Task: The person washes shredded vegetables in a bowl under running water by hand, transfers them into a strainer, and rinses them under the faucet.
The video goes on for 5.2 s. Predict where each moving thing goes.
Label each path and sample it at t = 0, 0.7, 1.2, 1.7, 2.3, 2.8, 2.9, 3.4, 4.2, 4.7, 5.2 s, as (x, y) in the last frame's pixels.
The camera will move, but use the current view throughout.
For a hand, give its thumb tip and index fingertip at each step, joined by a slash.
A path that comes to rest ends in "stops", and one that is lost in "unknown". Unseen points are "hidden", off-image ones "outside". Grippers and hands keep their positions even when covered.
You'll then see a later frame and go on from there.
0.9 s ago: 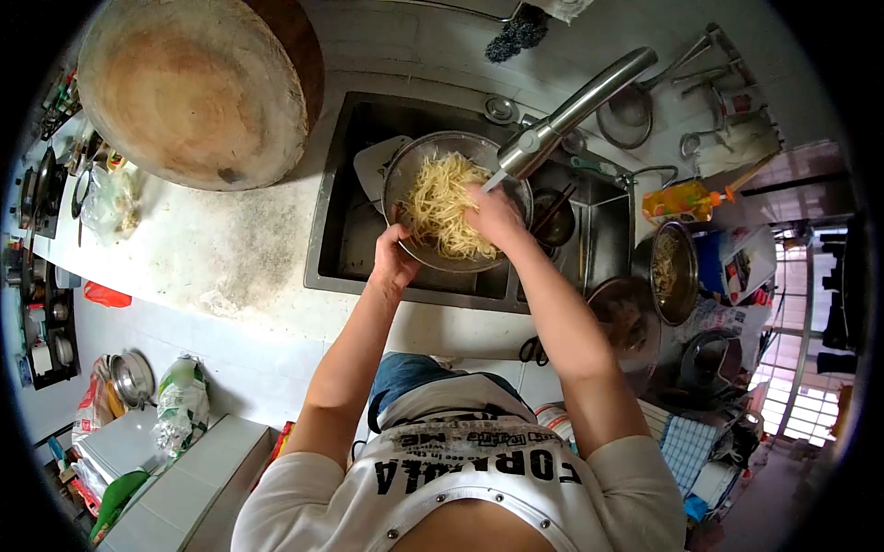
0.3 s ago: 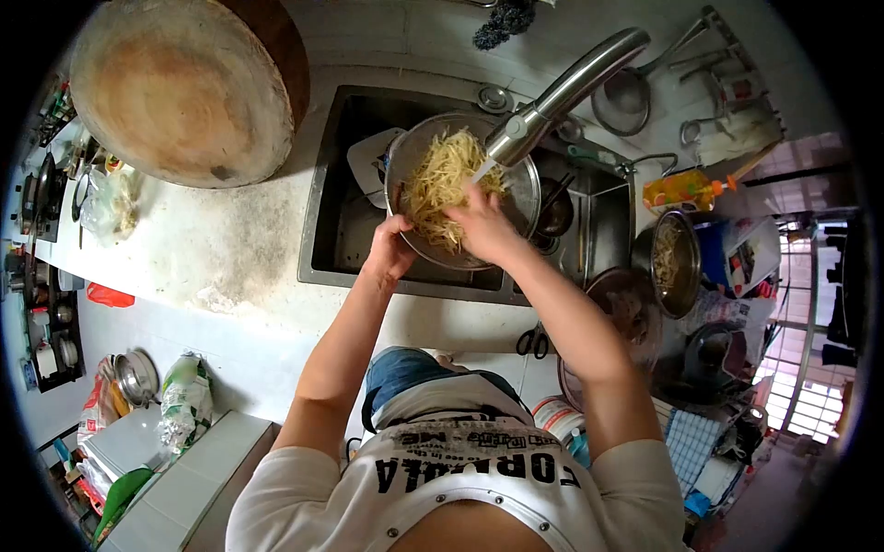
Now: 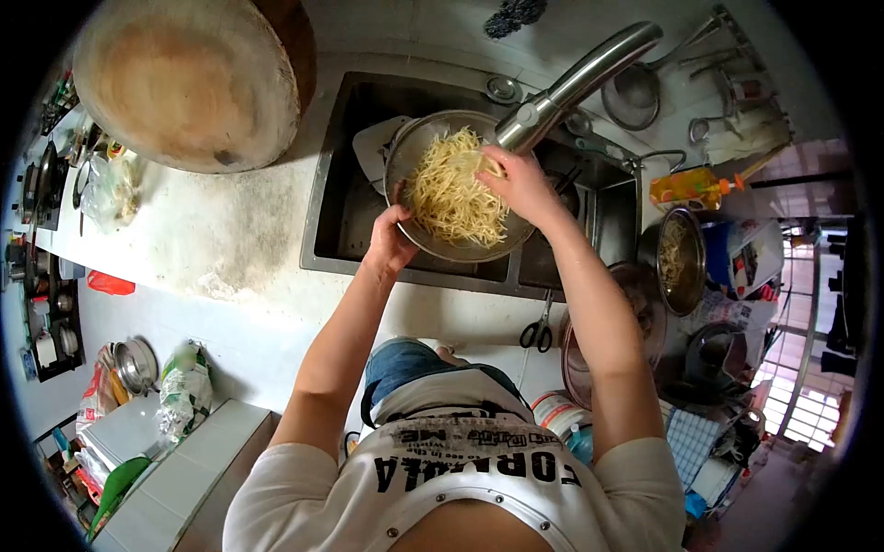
metal mesh strainer: (460, 186) (470, 191) (471, 188) (470, 189) (478, 189) (469, 191) (461, 190) (465, 189) (460, 173) (476, 153) (492, 187)
shredded yellow vegetables: (454, 189) (460, 194) (458, 196) (457, 196) (453, 192) (454, 196) (448, 189) (453, 191) (454, 182) (469, 162) (488, 198)
left hand: (409, 213)/(420, 183) (414, 219)/(427, 194) (415, 214)/(430, 193) (412, 215)/(428, 193) (418, 210)/(433, 194) (413, 210)/(427, 194) (411, 208)/(426, 192) (410, 208)/(424, 187) (411, 201)/(426, 180) (425, 169)/(444, 159) (434, 204)/(458, 191)
right hand: (484, 178)/(479, 157) (496, 205)/(488, 167) (478, 179)/(491, 157) (474, 186)/(479, 156) (454, 212)/(445, 174) (466, 202)/(455, 175) (457, 218)/(444, 185) (475, 203)/(461, 177) (473, 170)/(460, 138) (626, 265)/(624, 242) (628, 392)/(624, 384)

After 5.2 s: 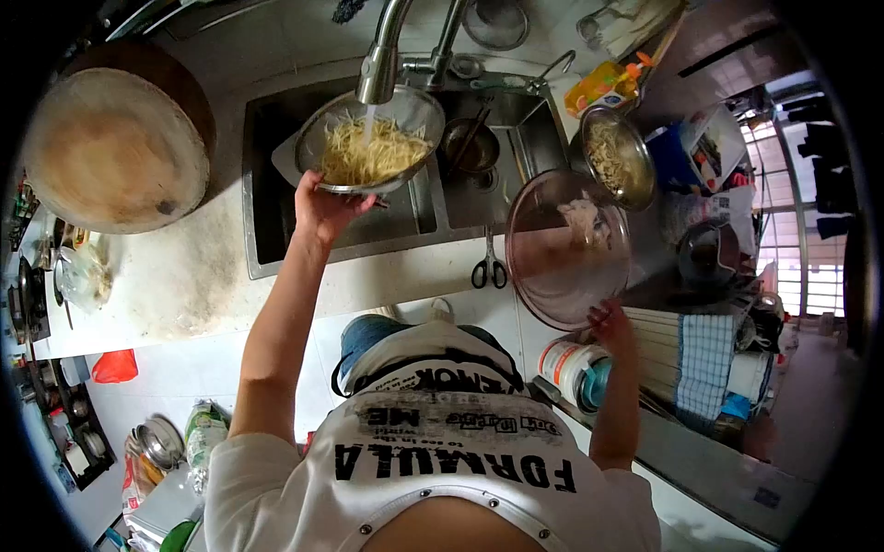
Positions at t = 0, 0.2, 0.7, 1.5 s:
metal mesh strainer: (370, 141) (352, 147) (296, 135) (330, 153)
shredded yellow vegetables: (370, 152) (353, 159) (284, 145) (383, 175)
translucent pink plastic basin: (568, 250) (562, 252) (400, 159) (378, 177)
left hand: (321, 172)/(346, 157) (306, 182)/(330, 166) (260, 168)/(250, 142) (326, 184)/(262, 165)
right hand: (613, 304)/(607, 298) (595, 309)/(588, 297) (459, 202)/(468, 182) (441, 205)/(438, 193)

